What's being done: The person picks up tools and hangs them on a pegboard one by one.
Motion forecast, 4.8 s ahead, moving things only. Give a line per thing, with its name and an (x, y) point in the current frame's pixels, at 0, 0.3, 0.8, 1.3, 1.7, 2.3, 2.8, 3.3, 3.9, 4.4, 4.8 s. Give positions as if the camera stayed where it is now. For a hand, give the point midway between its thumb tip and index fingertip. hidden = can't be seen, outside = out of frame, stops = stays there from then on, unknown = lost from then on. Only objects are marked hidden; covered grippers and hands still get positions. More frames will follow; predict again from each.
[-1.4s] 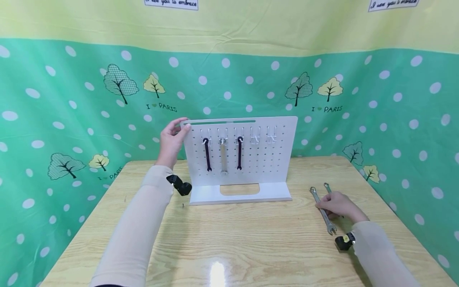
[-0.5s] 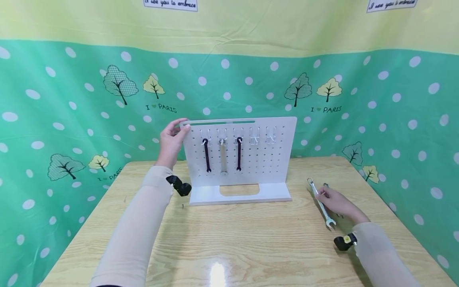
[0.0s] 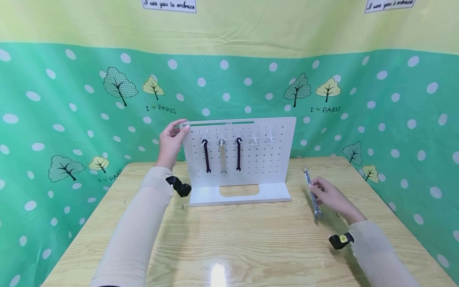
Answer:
large silver combination wrench: (312, 193) (305, 188) (285, 181) (268, 173) (262, 168) (258, 168) (255, 164) (254, 160) stops
right hand: (308, 188) (301, 183) (282, 176) (265, 168) (259, 162) (255, 162) (253, 160) (254, 157) (257, 160) (270, 169) (290, 178)

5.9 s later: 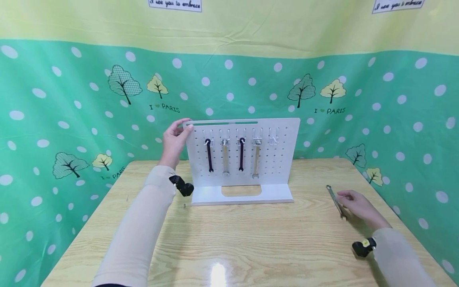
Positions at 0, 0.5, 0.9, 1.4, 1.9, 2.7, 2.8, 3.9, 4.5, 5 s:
small silver combination wrench: (336, 203) (336, 203) (337, 202) (338, 202) (340, 204) (332, 198) (332, 197) (302, 177) (287, 166) (279, 163)
right hand: (338, 196) (335, 198) (334, 205) (336, 201) (337, 201) (331, 198) (329, 197) (300, 176) (286, 163) (277, 159)

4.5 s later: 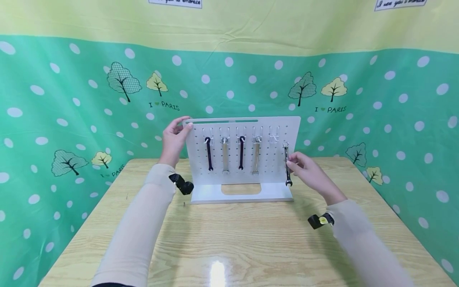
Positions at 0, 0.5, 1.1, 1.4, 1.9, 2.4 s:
small silver combination wrench: (288, 165) (279, 161) (276, 159) (274, 155) stops
right hand: (286, 162) (277, 158) (274, 158) (274, 156) (276, 158) (284, 164)

